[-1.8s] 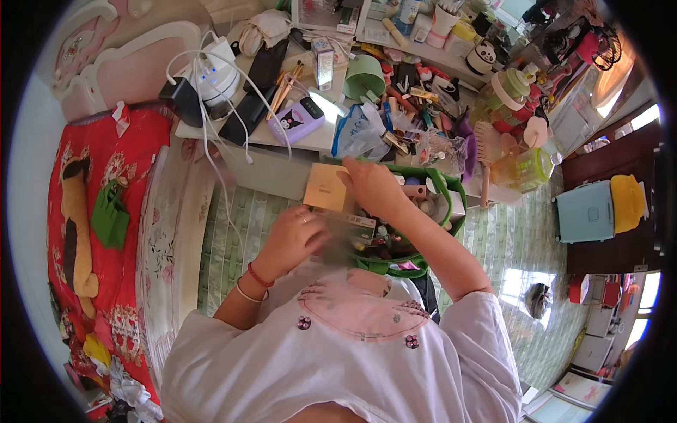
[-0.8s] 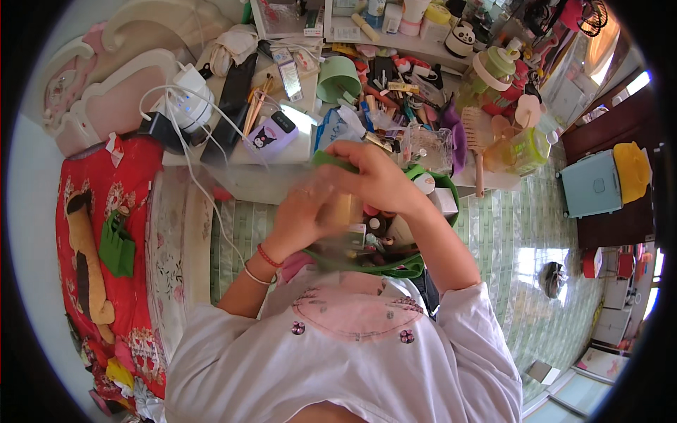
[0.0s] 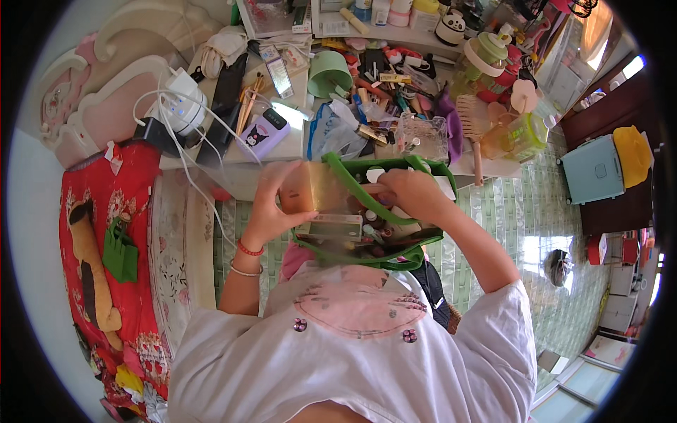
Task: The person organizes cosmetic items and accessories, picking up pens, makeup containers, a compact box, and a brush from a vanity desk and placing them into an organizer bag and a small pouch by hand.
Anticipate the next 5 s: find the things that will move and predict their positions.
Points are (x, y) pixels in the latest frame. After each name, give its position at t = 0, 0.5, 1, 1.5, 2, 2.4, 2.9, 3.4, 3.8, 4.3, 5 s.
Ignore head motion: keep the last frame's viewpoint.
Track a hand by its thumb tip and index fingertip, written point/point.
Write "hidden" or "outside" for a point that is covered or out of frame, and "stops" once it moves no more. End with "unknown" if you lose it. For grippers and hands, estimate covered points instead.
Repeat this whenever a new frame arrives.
yellow-orange square box: (300, 188) (325, 189) (313, 192) (306, 188) stops
pink vented hairbrush: (377, 190) (377, 184) (377, 176) (432, 129) (372, 151) (346, 169) (352, 170) (357, 167) stops
purple and black cloth: (450, 125) (450, 125) (450, 125) (450, 125) (450, 125) (450, 125) (450, 125) (450, 125) (450, 125) (478, 118) (475, 95)
left hand: (311, 212)/(298, 165) (331, 214)/(329, 170) (326, 216)/(314, 169) (370, 197)/(369, 190) (345, 203)/(343, 196) (363, 206)/(363, 195) (351, 211)/(353, 189) (348, 199)/(343, 169) (306, 204)/(306, 202) (407, 94)/(411, 91) (443, 126)/(444, 120)
right hand: (385, 200)/(387, 187) (431, 178)/(440, 175) (445, 174)/(439, 169) (374, 183)/(376, 174) (357, 178)/(351, 160) (355, 181)/(346, 155) (365, 173)/(355, 159) (370, 179)/(363, 159) (475, 163)/(480, 148) (489, 129)/(491, 119) (479, 88)/(465, 72)

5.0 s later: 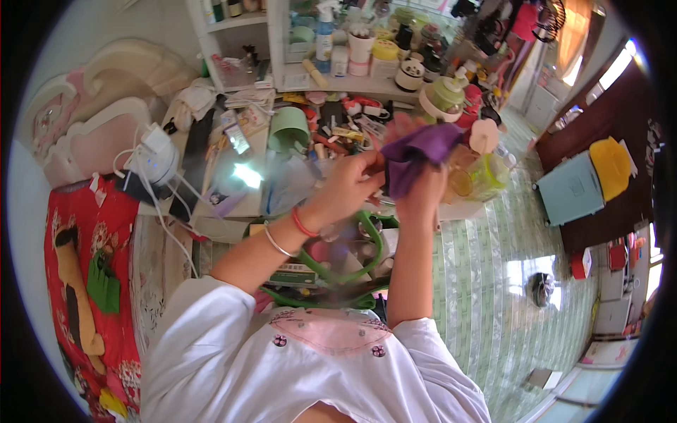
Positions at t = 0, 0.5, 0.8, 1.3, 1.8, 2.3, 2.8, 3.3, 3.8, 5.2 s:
purple and black cloth: (417, 154) (330, 226) (333, 248) (338, 240) (345, 240) (333, 253) (350, 296) (427, 290) (444, 289) (433, 275)
slim black cosmetic pen: (376, 169) (324, 158) (320, 184) (308, 178) (345, 234) (344, 270) (342, 306) (253, 276) (378, 180) (372, 205)
left hand: (391, 182)/(394, 176) (318, 171)/(326, 155) (315, 176)/(318, 171) (298, 165)/(299, 160) (347, 253)/(345, 228) (332, 273)/(318, 241) (335, 308)/(338, 273) (225, 267)/(212, 232) (378, 175)/(381, 166) (194, 52)/(202, 40)
right hand: (429, 141)/(417, 124) (349, 193)/(337, 201) (349, 231)/(333, 222) (360, 230)/(347, 228) (365, 238)/(359, 228) (331, 266)/(336, 252) (351, 310)/(350, 298) (491, 269)/(482, 258) (486, 277)/(480, 264) (462, 254)/(459, 244)

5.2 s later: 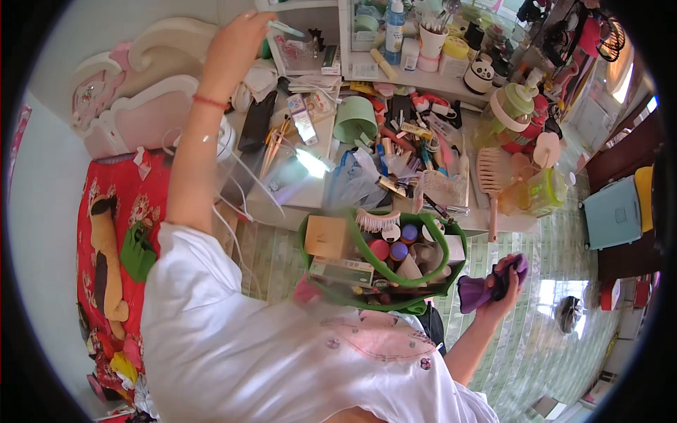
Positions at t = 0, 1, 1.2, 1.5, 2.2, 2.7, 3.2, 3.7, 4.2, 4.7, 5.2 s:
purple and black cloth: (489, 286) (480, 241) (465, 218) (467, 218) (445, 216) (457, 214) (445, 207) (452, 209) (460, 217) (449, 225) (486, 247)
slim black cosmetic pen: (432, 204) (432, 204) (442, 216) hidden hidden hidden hidden hidden hidden hidden hidden
slim tube with yellow cap: hidden hidden hidden hidden hidden hidden hidden (334, 294) (454, 174) (428, 208) (432, 213)
left hand: (263, 30)/(271, 18) (364, 98)/(375, 81) (431, 212)/(433, 201) (435, 217)/(433, 204) (411, 202)/(432, 185) (357, 290)/(358, 288) (355, 289)/(356, 285) (330, 300)/(340, 295) (456, 174)/(462, 166) (431, 218)/(437, 209) (406, 132)/(409, 127)
right hand: (514, 268)/(512, 257) (480, 236)/(485, 216) (463, 222)/(464, 200) (465, 225)/(468, 202) (444, 225)/(444, 193) (461, 218)/(461, 193) (448, 214)/(449, 194) (450, 219)/(453, 194) (458, 228)/(459, 203) (449, 237)/(449, 206) (485, 243)/(492, 222)

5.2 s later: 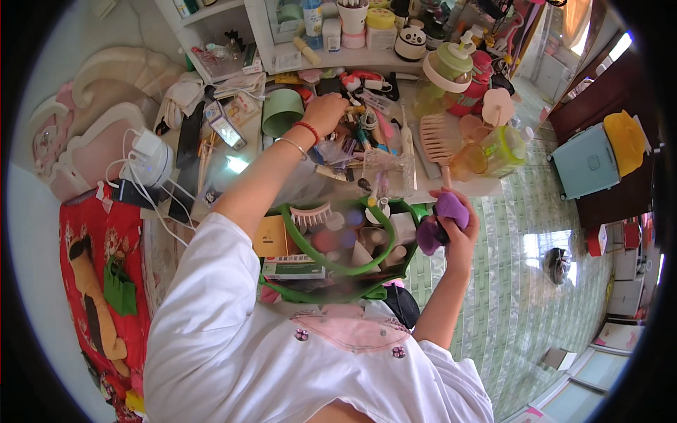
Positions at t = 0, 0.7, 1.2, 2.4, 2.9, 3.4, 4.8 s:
purple and black cloth: (442, 220) (396, 207) (379, 237) (464, 253) (467, 249) (464, 246) (461, 217)
yellow-gold cosmetic tube: (353, 109) (403, 165) (366, 222) hidden hidden hidden hidden
left hand: (340, 114)/(343, 108) (389, 182)/(386, 165) (365, 211)/(371, 188) (385, 205)/(384, 195) (387, 191)/(389, 188) (198, 36)/(201, 30) (362, 142)/(369, 124)
right hand: (441, 216)/(445, 192) (390, 204)/(382, 180) (391, 219)/(376, 233) (472, 252)/(467, 254) (478, 245)/(475, 247) (474, 242)/(470, 246) (461, 214)/(463, 198)

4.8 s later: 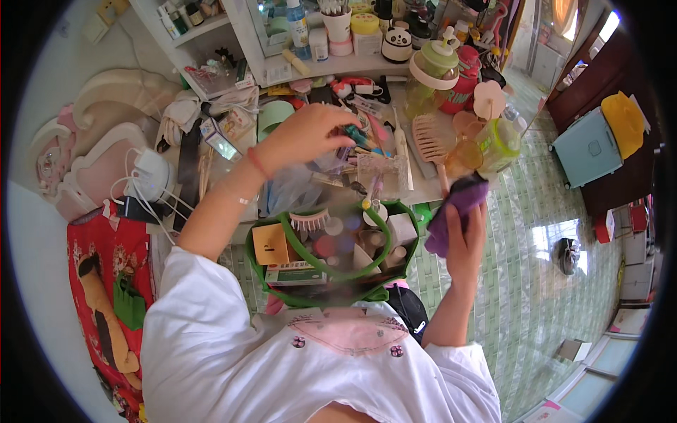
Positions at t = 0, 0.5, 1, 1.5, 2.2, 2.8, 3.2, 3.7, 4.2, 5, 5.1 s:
purple and black cloth: (455, 211) (381, 215) (414, 212) (462, 225) (451, 227) (462, 232) (456, 236) (449, 232) (451, 239) (381, 197) (374, 196)
shiny teal cosmetic tube: (357, 136) (367, 223) (394, 231) (344, 289) hidden hidden hidden hidden hidden hidden hidden
translucent purple hair clip: hidden hidden hidden hidden hidden (318, 109) (198, 61) hidden hidden hidden hidden
beige cosmetic tube: hidden hidden hidden hidden hidden hidden (315, 144) (315, 144) (316, 149) (376, 210) (374, 188)
left hand: (351, 147)/(357, 129) (363, 238)/(370, 211) (383, 245)/(387, 218) (331, 295)/(335, 277) (340, 144)/(340, 139) (305, 101)/(306, 98) (199, 57)/(201, 53) (314, 100)/(318, 96) (313, 138)/(315, 132) (375, 239)/(375, 215) (370, 238)/(368, 218)
right hand: (455, 208)/(456, 192) (387, 182)/(373, 188) (437, 190)/(425, 174) (498, 205)/(478, 201) (468, 219)/(463, 195) (477, 226)/(479, 207) (470, 229)/(471, 212) (463, 222)/(467, 205) (463, 229)/(474, 206) (396, 166)/(389, 143) (377, 190)/(375, 170)

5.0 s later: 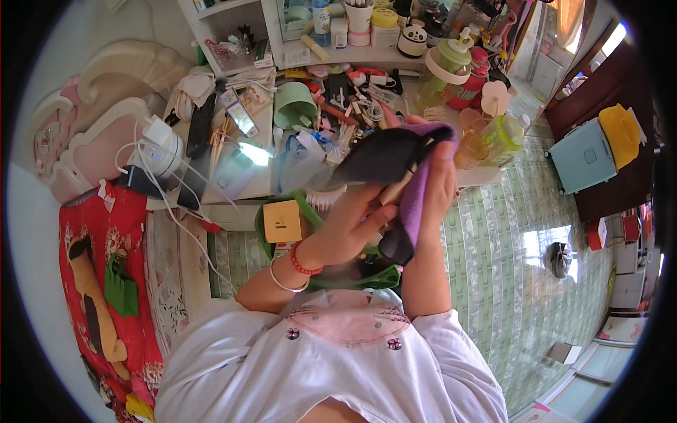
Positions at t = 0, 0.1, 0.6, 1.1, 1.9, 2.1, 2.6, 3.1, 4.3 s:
purple and black cloth: (404, 174) (397, 173) (403, 212) (384, 239) (464, 234) (465, 235) (460, 231) (467, 229) (462, 236)
beige cosmetic tube: (396, 189) (395, 168) (408, 189) (397, 260) hidden hidden hidden (330, 270) (330, 270)
left hand: (397, 216)/(396, 193) (389, 215)/(386, 197) (386, 199)/(373, 176) (386, 253)/(398, 235) (364, 276)/(366, 265) (355, 280)/(361, 273) (338, 280)/(349, 274) (324, 127)/(323, 126) (220, 30)/(220, 28)
right hand: (422, 145)/(414, 125) (402, 166)/(398, 149) (427, 164)/(407, 171) (396, 194)/(379, 200) (496, 220)/(488, 212) (492, 219)/(489, 213) (487, 214)/(482, 209) (497, 212)/(489, 208) (489, 219)/(479, 217)

